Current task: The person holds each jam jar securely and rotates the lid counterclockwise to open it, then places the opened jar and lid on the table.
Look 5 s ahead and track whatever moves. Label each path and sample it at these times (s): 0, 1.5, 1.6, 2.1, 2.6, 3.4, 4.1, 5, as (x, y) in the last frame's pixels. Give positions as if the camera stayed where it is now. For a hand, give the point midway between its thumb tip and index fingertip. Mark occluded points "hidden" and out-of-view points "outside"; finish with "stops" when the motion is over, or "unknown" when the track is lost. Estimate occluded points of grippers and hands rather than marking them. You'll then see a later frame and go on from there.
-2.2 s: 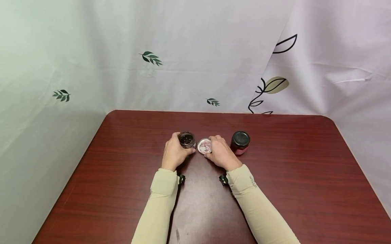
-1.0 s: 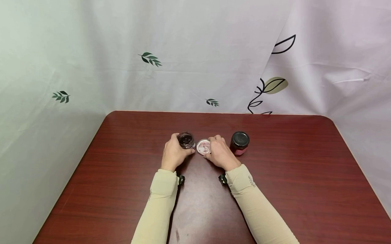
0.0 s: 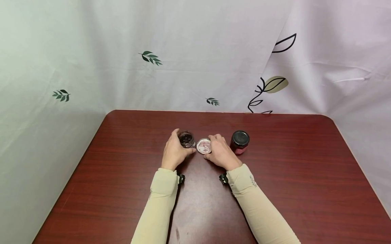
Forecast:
left hand: (183, 139) (183, 133) (183, 132) (187, 131) (194, 131) (207, 132) (222, 139) (230, 145)
right hand: (205, 146) (211, 140) (211, 139) (215, 137) (225, 135) (236, 136) (240, 138) (239, 138)

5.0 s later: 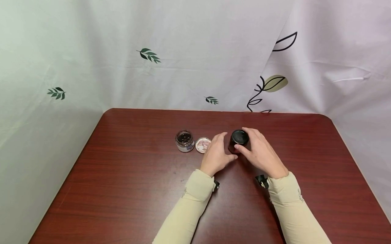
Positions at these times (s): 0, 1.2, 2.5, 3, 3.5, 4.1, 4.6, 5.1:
glass jar of red jam: (238, 144) (237, 144) (236, 144) (235, 144) (234, 143) (232, 142) (230, 142) (228, 141)
black jar lid with white lining: (240, 137) (239, 137) (239, 137) (237, 137) (236, 136) (234, 135) stops
right hand: (238, 137) (237, 137) (235, 137) (234, 138) (233, 136) (231, 135) (229, 134) (227, 135)

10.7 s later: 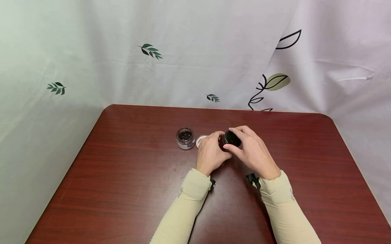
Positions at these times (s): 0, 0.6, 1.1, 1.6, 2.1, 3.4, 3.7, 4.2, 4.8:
right hand: (226, 138) (226, 139) (226, 140) (227, 141) (228, 142) (229, 144) stops

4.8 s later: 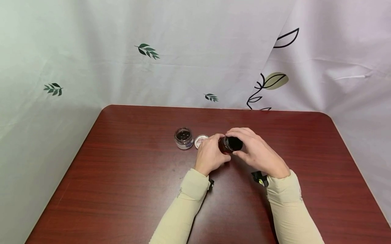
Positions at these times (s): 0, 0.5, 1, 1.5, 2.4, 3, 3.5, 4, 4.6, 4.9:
glass jar of red jam: (225, 145) (225, 145) (225, 144) (226, 143) (228, 143) (232, 143) (234, 143) (234, 142) stops
black jar lid with white lining: (235, 143) (235, 142) (237, 140) (241, 139) (246, 139) (250, 140) (253, 138) stops
left hand: (225, 146) (224, 146) (224, 147) (224, 146) (225, 145) (228, 145) (232, 145) (232, 144) stops
right hand: (229, 145) (229, 143) (232, 141) (237, 140) (243, 139) (247, 141) (252, 139) stops

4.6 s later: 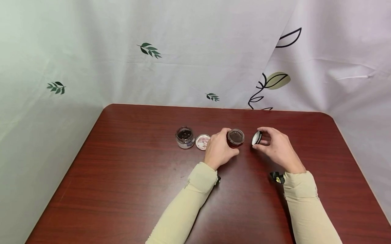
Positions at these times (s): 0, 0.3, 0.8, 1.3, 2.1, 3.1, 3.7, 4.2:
black jar lid with white lining: (257, 138) (257, 139) (257, 141) (256, 142) (254, 143) (250, 145) stops
right hand: (255, 139) (256, 140) (256, 142) (255, 143) (255, 144) (251, 146) stops

